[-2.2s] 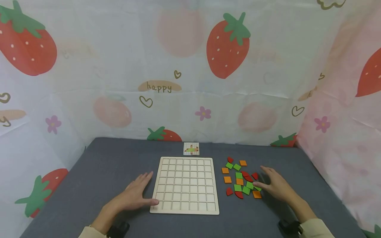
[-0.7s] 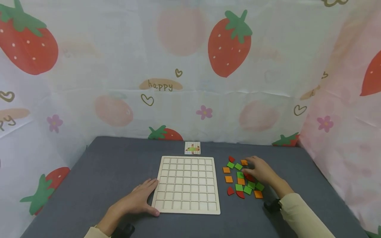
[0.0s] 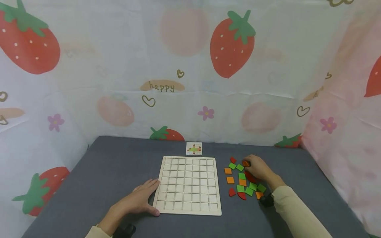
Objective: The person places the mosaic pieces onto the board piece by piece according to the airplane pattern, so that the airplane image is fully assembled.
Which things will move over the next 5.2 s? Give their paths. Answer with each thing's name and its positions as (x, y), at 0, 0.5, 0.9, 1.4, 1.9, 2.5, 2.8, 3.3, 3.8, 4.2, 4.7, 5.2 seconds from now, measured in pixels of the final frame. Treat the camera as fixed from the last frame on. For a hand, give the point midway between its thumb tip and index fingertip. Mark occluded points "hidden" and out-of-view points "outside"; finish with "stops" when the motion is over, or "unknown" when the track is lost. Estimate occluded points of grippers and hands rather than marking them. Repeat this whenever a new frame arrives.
orange square tile: (246, 163) (246, 163) (248, 162) (241, 163) (228, 169) (216, 176) (213, 178) stops
right hand: (237, 162) (237, 163) (238, 162) (232, 162) (221, 168) (210, 174) (207, 176) (207, 177) (206, 178) (206, 178) (206, 178) (212, 171)

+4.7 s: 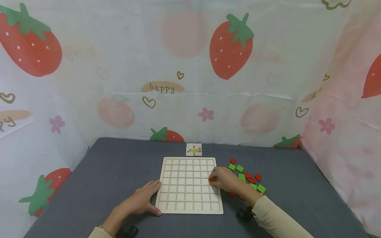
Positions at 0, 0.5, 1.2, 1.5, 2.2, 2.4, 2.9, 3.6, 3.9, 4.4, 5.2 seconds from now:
red quarter-circle tile: (233, 161) (233, 161) (233, 161) (233, 161) (234, 161) (235, 161) (235, 161) (235, 161) (235, 161) (233, 162) (226, 164)
right hand: (206, 178) (212, 171) (225, 161) (227, 159) (230, 159) (229, 160) (229, 160) (228, 160) (228, 160) (225, 162) (219, 163)

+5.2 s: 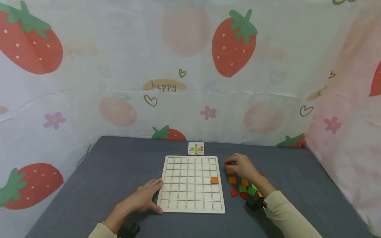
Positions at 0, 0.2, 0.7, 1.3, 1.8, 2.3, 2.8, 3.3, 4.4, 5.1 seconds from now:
red quarter-circle tile: (228, 163) (226, 163) (222, 165) (218, 168) (214, 170) (214, 171) stops
right hand: (221, 162) (220, 162) (215, 163) (211, 166) (208, 169) (207, 169) (207, 169) (210, 168) (233, 167) (248, 171)

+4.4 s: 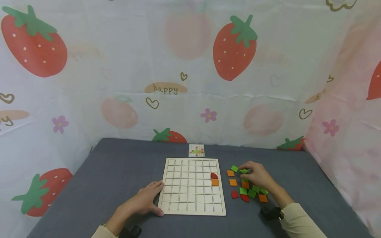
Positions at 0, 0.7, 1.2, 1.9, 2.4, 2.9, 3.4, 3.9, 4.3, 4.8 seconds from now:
red quarter-circle tile: (261, 179) (261, 179) (262, 179) (261, 179) (255, 178) (240, 184) (239, 183) (239, 182) (234, 183) (225, 184)
right hand: (234, 169) (248, 173) (251, 177) (250, 177) (245, 176) (235, 177) (232, 181) (231, 181) (227, 179) (218, 181)

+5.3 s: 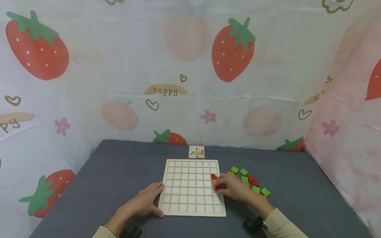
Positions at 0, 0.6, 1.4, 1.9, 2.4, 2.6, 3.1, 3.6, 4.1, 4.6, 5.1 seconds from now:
right hand: (211, 185) (210, 187) (210, 186) (211, 185) (223, 177) stops

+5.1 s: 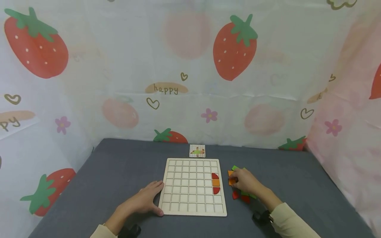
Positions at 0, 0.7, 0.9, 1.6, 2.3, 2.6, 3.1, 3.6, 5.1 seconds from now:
orange square tile: (232, 182) (232, 181) (232, 181) (227, 178) (214, 180) (211, 180) (208, 181) stops
right hand: (226, 179) (225, 179) (226, 179) (220, 176) (208, 176) (205, 178) (203, 179) (203, 179) (221, 167)

